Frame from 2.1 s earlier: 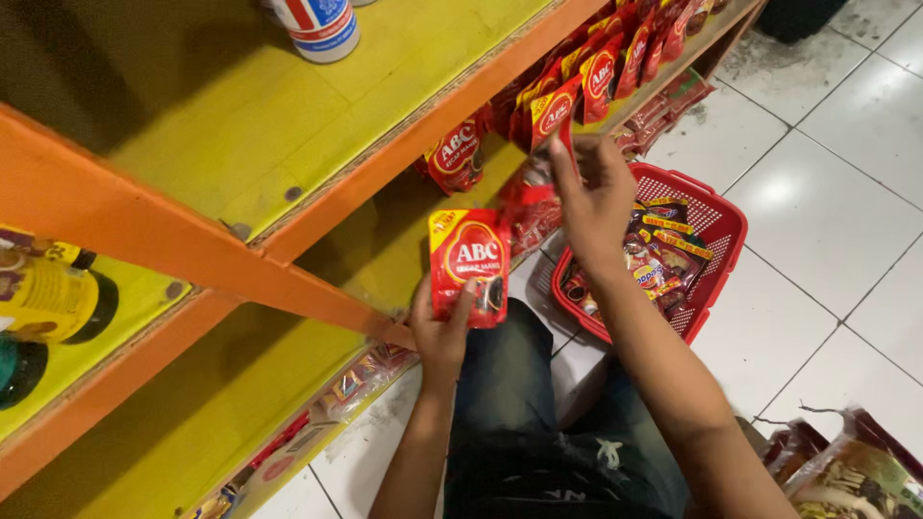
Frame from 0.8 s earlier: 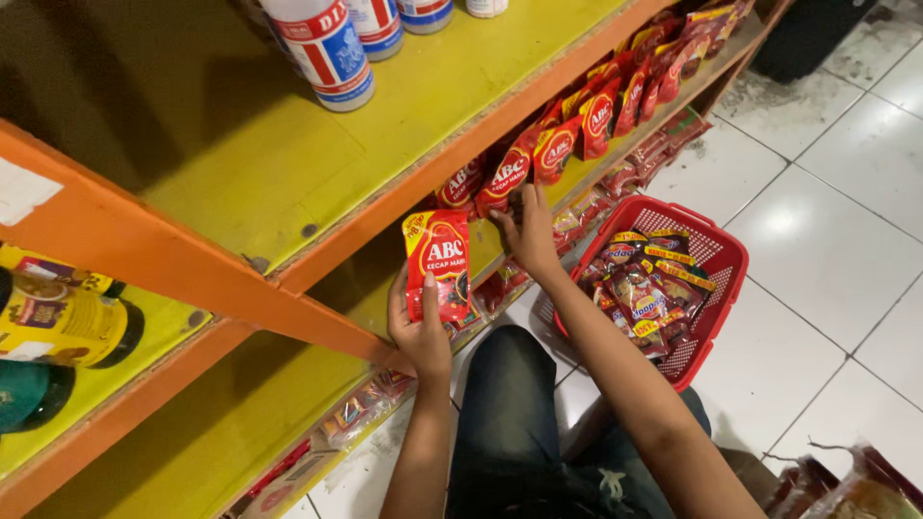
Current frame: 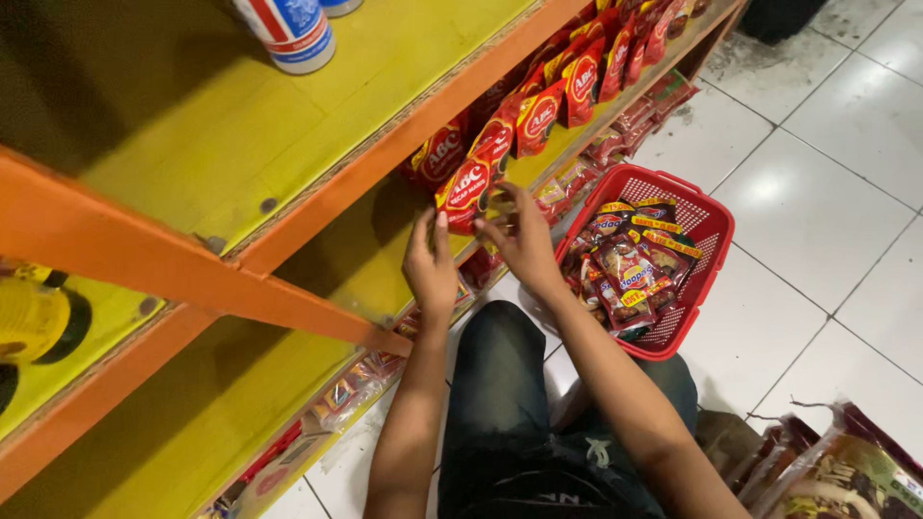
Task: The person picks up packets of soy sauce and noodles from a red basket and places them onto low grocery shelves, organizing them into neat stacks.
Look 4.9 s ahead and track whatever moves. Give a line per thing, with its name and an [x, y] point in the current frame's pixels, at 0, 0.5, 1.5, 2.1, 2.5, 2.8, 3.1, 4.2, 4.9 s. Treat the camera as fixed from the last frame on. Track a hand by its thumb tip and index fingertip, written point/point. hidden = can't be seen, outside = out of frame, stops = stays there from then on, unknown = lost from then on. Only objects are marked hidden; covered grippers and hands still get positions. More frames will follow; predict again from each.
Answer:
maroon Sedaap pouch: hidden hidden [635, 267] [641, 291] [807, 403] [902, 490] outside outside [832, 377]
left hand: [441, 215]/[434, 206] [519, 252]/[490, 232] [607, 291]/[616, 260] [621, 290]/[626, 254] [771, 368]/[770, 381] [853, 489]/[864, 479] [899, 428]/[887, 427] [918, 444]/[921, 363] [792, 417]/[821, 363]
right hand: [476, 221]/[495, 183] [561, 265]/[570, 245] [651, 301]/[679, 281] [656, 304]/[663, 287] [854, 396]/[848, 403] outside outside outside [862, 412]/[861, 390]

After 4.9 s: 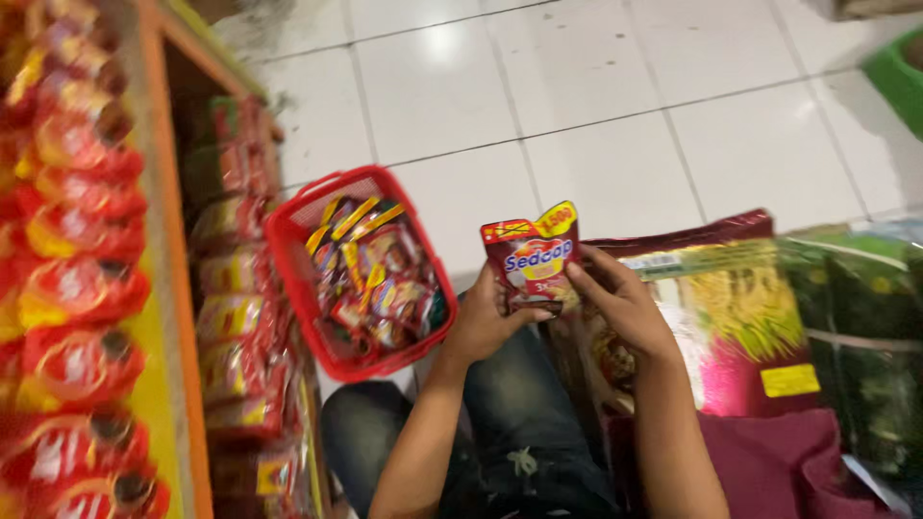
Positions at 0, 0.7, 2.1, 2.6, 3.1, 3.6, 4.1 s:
maroon Sedaap pouch: [534, 264] [326, 369] outside outside outside outside outside
maroon Sedaap pouch: [397, 300] [346, 292] outside outside outside stops
left hand: [546, 311]/[525, 250] [310, 380]/[319, 366] outside outside outside outside outside
right hand: [568, 271]/[557, 246] [374, 313]/[371, 299] outside outside/[130, 509] [162, 501]/[150, 496] outside outside

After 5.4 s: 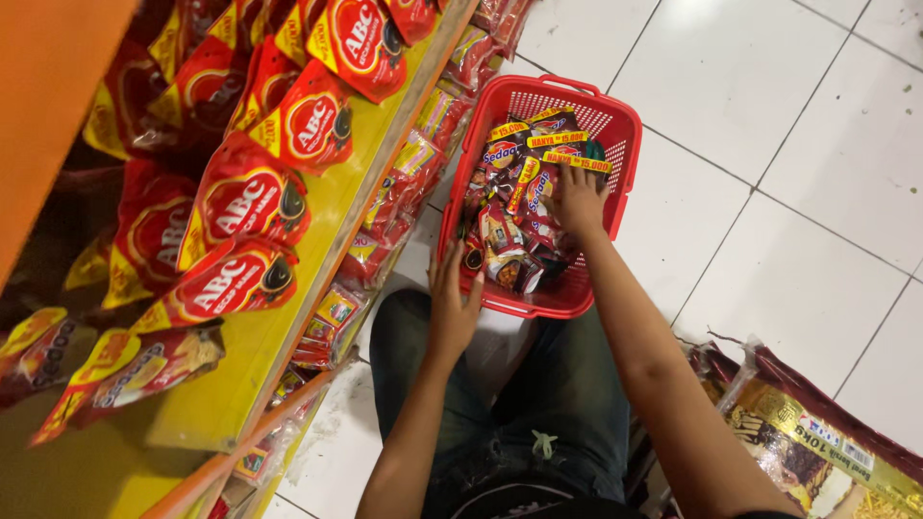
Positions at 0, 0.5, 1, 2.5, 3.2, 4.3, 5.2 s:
maroon Sedaap pouch: [541, 206] [522, 263] [421, 326] [260, 476] [259, 476] [131, 376] [153, 410]
maroon Sedaap pouch: hidden [550, 202] [543, 221] [182, 351] [138, 323] [61, 376] [61, 376]
left hand: [480, 276]/[459, 243] [495, 277]/[477, 248] [417, 329]/[412, 312] [259, 455]/[250, 439] [258, 455]/[254, 438] [193, 361]/[104, 374] [463, 301]/[442, 263]
right hand: [540, 196]/[564, 158] [538, 257]/[540, 252] [539, 215]/[564, 183] [228, 365]/[214, 342] [190, 335]/[168, 309] [230, 336]/[216, 290] [526, 265]/[535, 256]

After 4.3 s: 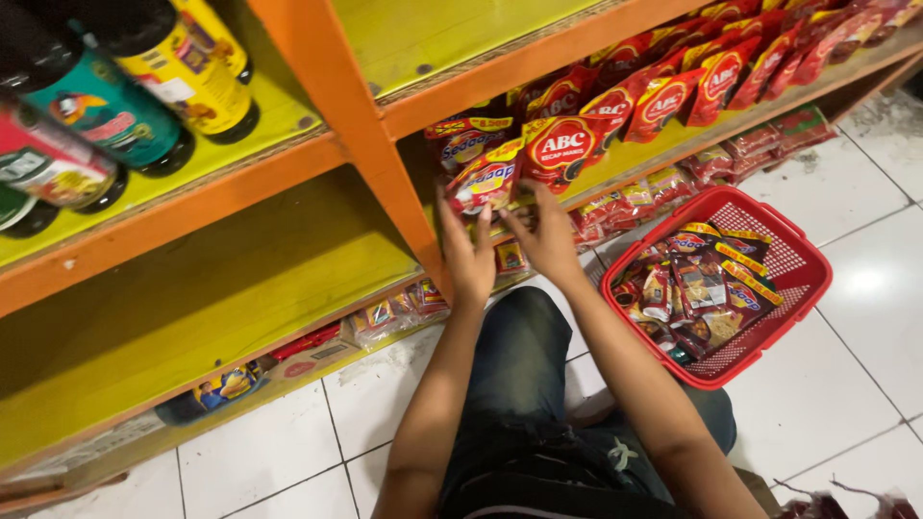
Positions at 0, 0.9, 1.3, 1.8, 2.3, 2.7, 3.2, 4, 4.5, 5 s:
maroon Sedaap pouch: [486, 180] [504, 194] stops
red ABC soy sauce pouch: hidden [641, 278] [650, 282] [706, 304] outside outside outside outside outside outside
left hand: [487, 207]/[437, 181] [627, 311]/[628, 275] [625, 320]/[626, 287] [641, 314]/[639, 282] [792, 491]/[819, 456] outside [832, 512]/[855, 477] outside/[860, 489] [841, 512]/[850, 475] [824, 475]/[833, 445]
right hand: [501, 213]/[519, 180] [666, 332]/[675, 331] [623, 292]/[643, 295] [677, 334]/[658, 339] outside/[877, 487] outside outside outside outside outside

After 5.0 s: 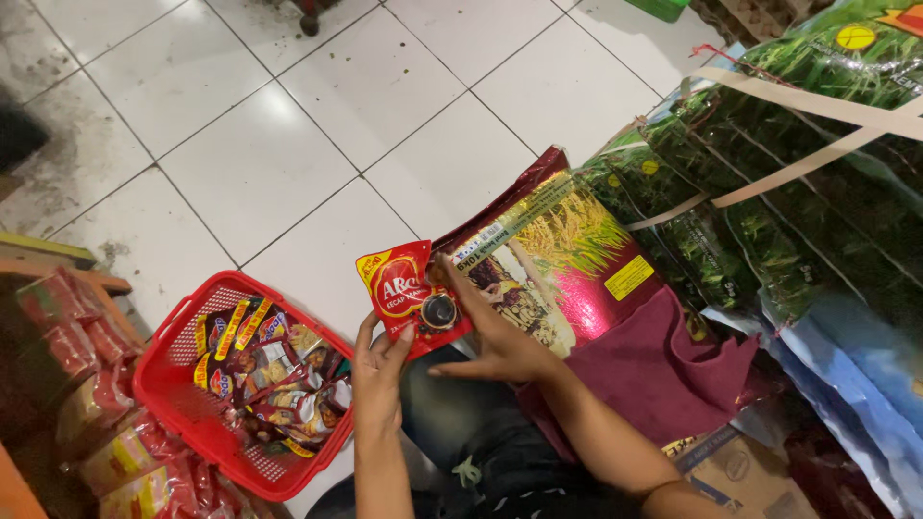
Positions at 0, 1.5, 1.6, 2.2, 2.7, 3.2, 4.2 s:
red ABC soy sauce pouch: [412, 297] outside outside outside outside outside outside
maroon Sedaap pouch: hidden hidden hidden hidden hidden [199, 513] [276, 395]
left hand: [409, 330]/[386, 304] outside outside outside outside outside [284, 445]/[257, 442]
right hand: [434, 368]/[446, 261] outside outside outside outside outside [284, 374]/[283, 368]

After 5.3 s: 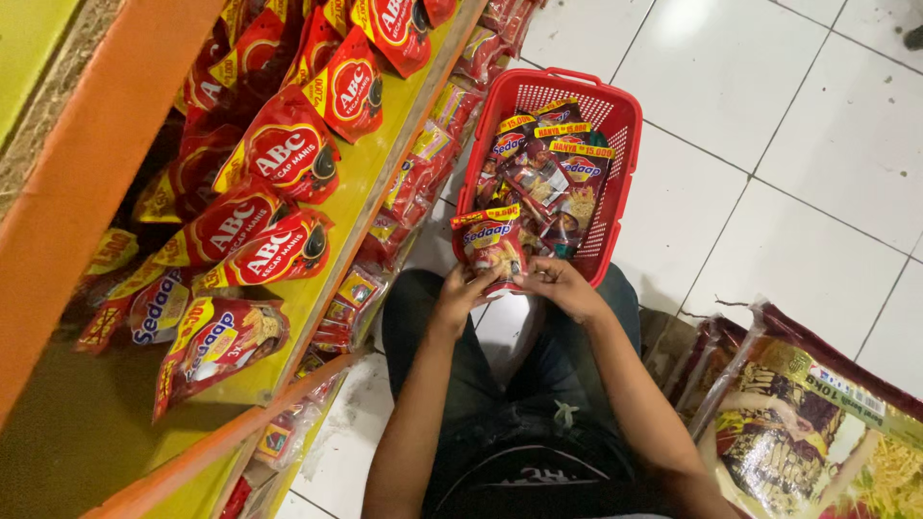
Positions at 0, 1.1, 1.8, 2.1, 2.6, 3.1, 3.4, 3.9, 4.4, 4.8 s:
maroon Sedaap pouch: [219, 343] [219, 343] [219, 343] [219, 343] [219, 343] [128, 379] [118, 394] [126, 411] stops
maroon Sedaap pouch: [492, 249] [436, 280] [275, 482] [285, 495] [269, 488] [267, 482] [271, 467] [272, 464] [267, 461] [270, 456]
maroon Sedaap pouch: [538, 187] [519, 227] [393, 287] [299, 334] [273, 332] [229, 334] [232, 341] [282, 304] [241, 335] [237, 349]
left hand: [494, 272]/[490, 256] [442, 303]/[437, 273] [334, 440]/[287, 402] [333, 460]/[292, 425] [325, 453]/[283, 425] [322, 448]/[281, 422] [327, 439]/[283, 411] [325, 436]/[281, 409] stops
right hand: [517, 280]/[526, 287] [538, 219]/[538, 203] [400, 319]/[389, 280] [309, 343]/[290, 306] [293, 346]/[299, 283] [258, 344]/[251, 284] [263, 350]/[248, 290] [300, 302]/[294, 277] [257, 316]/[263, 290] [247, 319]/[257, 277]

